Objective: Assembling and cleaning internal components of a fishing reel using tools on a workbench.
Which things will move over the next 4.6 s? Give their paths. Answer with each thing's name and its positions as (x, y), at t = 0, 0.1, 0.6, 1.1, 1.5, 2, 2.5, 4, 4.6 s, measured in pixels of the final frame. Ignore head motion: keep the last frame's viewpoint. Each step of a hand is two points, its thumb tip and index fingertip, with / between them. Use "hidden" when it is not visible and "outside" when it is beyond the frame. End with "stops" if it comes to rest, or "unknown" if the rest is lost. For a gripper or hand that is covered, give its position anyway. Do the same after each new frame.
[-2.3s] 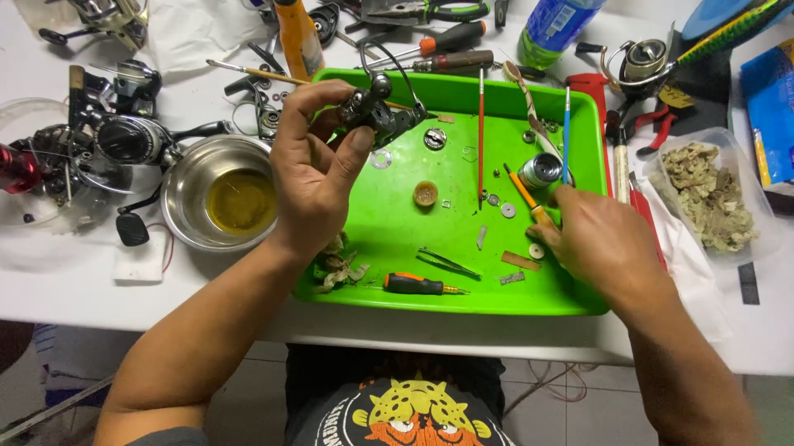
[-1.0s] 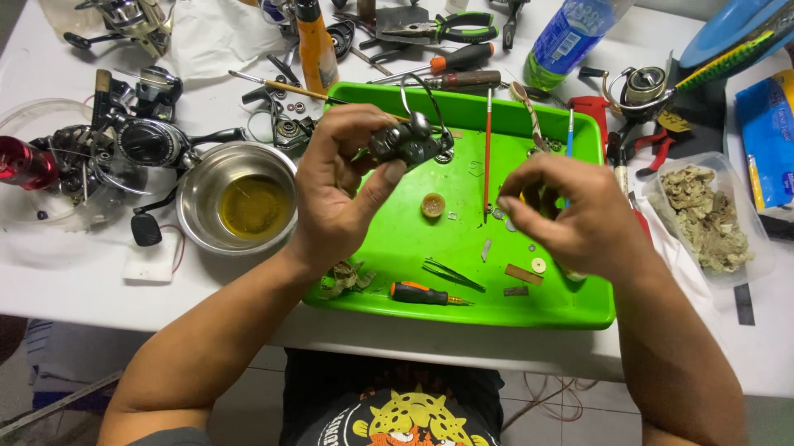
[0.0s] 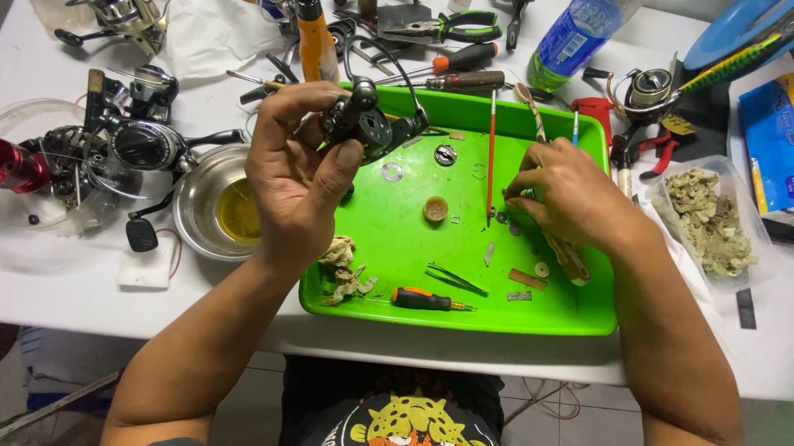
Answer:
black reel rotor with bail wire: (370, 126) (373, 126) (377, 129) (388, 134) (395, 142) (388, 141) (374, 128) (404, 149) (402, 144)
small open grease jar: hidden hidden (548, 190) (564, 165) (594, 151) (556, 185) stops
left hand: (352, 147)/(327, 103) (353, 148)/(331, 104) (357, 150)/(336, 108) (369, 155)/(350, 117) (376, 162)/(359, 121) (366, 146)/(356, 117) (350, 130)/(341, 102) (421, 185)/(381, 153) (412, 175)/(374, 148)
right hand: (514, 212)/(509, 195) (516, 213)/(510, 195) (545, 208)/(549, 160) (559, 187)/(565, 145) (577, 151)/(594, 134) (545, 205)/(553, 162) (548, 179)/(563, 149) (567, 146)/(582, 155) (623, 123)/(622, 123)

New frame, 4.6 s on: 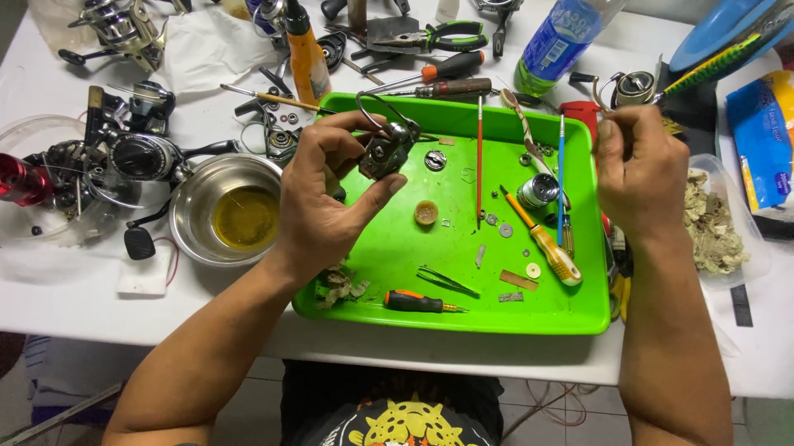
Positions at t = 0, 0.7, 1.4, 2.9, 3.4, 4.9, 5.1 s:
black reel rotor with bail wire: (386, 150) (390, 151) (366, 143) (433, 218) (440, 222) stops
left hand: (396, 179)/(358, 154) (399, 183)/(363, 152) (379, 169)/(336, 142) (434, 222)/(422, 215) (446, 231)/(430, 225) (444, 224)/(436, 228) (443, 225)/(434, 229)
right hand: (606, 125)/(605, 125) (579, 149)/(576, 139) (554, 260)/(571, 250) (471, 232)/(482, 218) (471, 228)/(474, 226) (470, 236)/(476, 227) (476, 236)/(476, 233)

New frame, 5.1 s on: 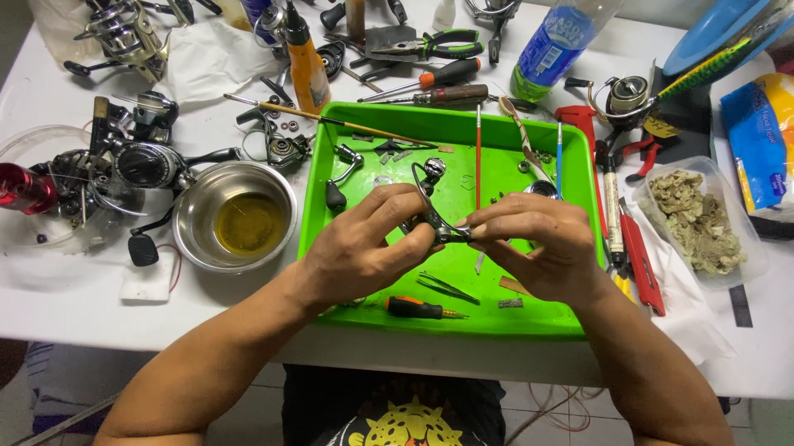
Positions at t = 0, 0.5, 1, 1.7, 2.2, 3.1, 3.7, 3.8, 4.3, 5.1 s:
black reel rotor with bail wire: (437, 229) (437, 229) (428, 213) (321, 138) (343, 154) (422, 236) hidden hidden hidden (436, 236)
pale rubber band: (257, 146) (257, 146) (257, 146) (257, 146) (257, 146) (257, 146) hidden hidden hidden (177, 99)
left hand: (439, 229)/(430, 233) (440, 229)/(431, 232) (426, 220)/(419, 218) (290, 136)/(279, 112) (309, 136)/(315, 127) (429, 261)/(420, 236) (429, 250)/(434, 239) (425, 247)/(432, 238) (419, 253)/(429, 254) (411, 250)/(426, 227)
right hand: (471, 239)/(470, 236) (469, 239)/(472, 231) (469, 231)/(475, 211) (559, 159)/(560, 119) (525, 168)/(526, 156) (466, 213)/(453, 187) (211, 134)/(226, 143) (198, 135)/(235, 148) (213, 121)/(216, 123) (206, 74)/(184, 62)

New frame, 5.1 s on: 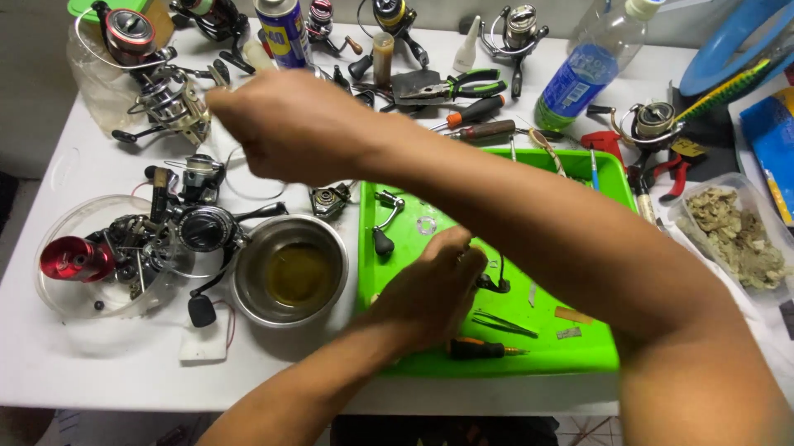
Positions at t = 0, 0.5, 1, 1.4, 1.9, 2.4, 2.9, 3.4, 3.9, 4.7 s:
black reel rotor with bail wire: (485, 275) (470, 254) (489, 262) (490, 265) (475, 257) (469, 258) (467, 259) stops
pale rubber band: (246, 173) (396, 206) (588, 247) (598, 228) (523, 253) (528, 257) (517, 256) (511, 261) (501, 261) (497, 268)
left hand: (461, 289)/(475, 267) (478, 276)/(462, 256) (475, 268)/(460, 247) (478, 276)/(465, 257) (482, 283)/(461, 239) (494, 291)/(467, 193) (484, 292)/(470, 219) stops
right hand: (266, 145)/(248, 137) (598, 186)/(560, 165) (613, 262)/(565, 237) (619, 276)/(561, 189) (495, 319)/(531, 208) (492, 327)/(551, 225) (480, 323)/(531, 225) (478, 329)/(524, 225) (471, 337)/(510, 220) (471, 344)/(504, 226)

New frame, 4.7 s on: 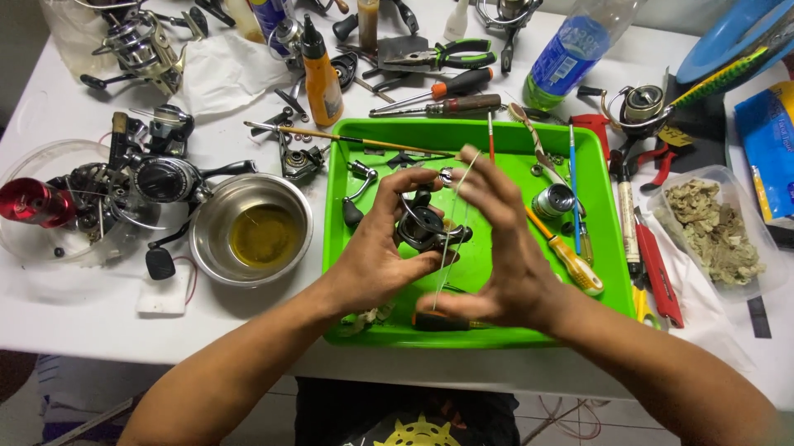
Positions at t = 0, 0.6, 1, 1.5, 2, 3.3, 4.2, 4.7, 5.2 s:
black reel rotor with bail wire: (424, 228) (429, 229) (430, 234) (428, 236) (428, 235) (420, 266) (438, 280) stops
pale rubber band: (450, 230) (461, 226) (460, 236) (466, 246) (465, 244) (471, 272) (484, 256) (514, 261) (515, 267)
left hand: (444, 255)/(433, 176) (452, 263)/(435, 180) (454, 270)/(437, 186) (453, 274)/(439, 190) (454, 269)/(438, 183) (435, 317)/(447, 321) (457, 310)/(462, 316) (438, 292)/(454, 290) (441, 300)/(450, 295)
right hand: (420, 307)/(459, 186) (426, 303)/(473, 182) (422, 320)/(470, 197) (426, 329)/(477, 209) (426, 325)/(473, 209) (457, 306)/(462, 268) (472, 274)/(465, 254) (506, 290)/(492, 254) (507, 296)/(492, 256)

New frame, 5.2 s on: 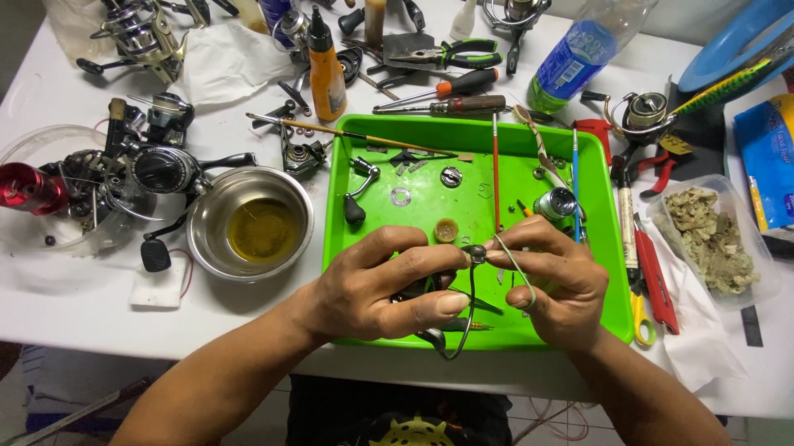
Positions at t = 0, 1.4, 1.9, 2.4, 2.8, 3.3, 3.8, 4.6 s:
black reel rotor with bail wire: (437, 285) (435, 286) (433, 297) (418, 233) (436, 255) (452, 271) (439, 255) (410, 205)
pale rubber band: (517, 270) (509, 272) (507, 275) (509, 245) (534, 174) hidden hidden hidden
left hand: (444, 302)/(455, 298) (447, 307)/(458, 302) (467, 334)/(468, 346) (433, 231)/(420, 180) (442, 274)/(464, 224) (442, 280)/(478, 250) (435, 270)/(467, 233) (426, 224)/(420, 165)
right hand: (510, 300)/(494, 258) (501, 307)/(493, 252) (493, 314)/(489, 253) (492, 266)/(491, 222) (520, 175)/(511, 169) (321, 88)/(322, 87) outside/(309, 14) (425, 106)/(427, 94)

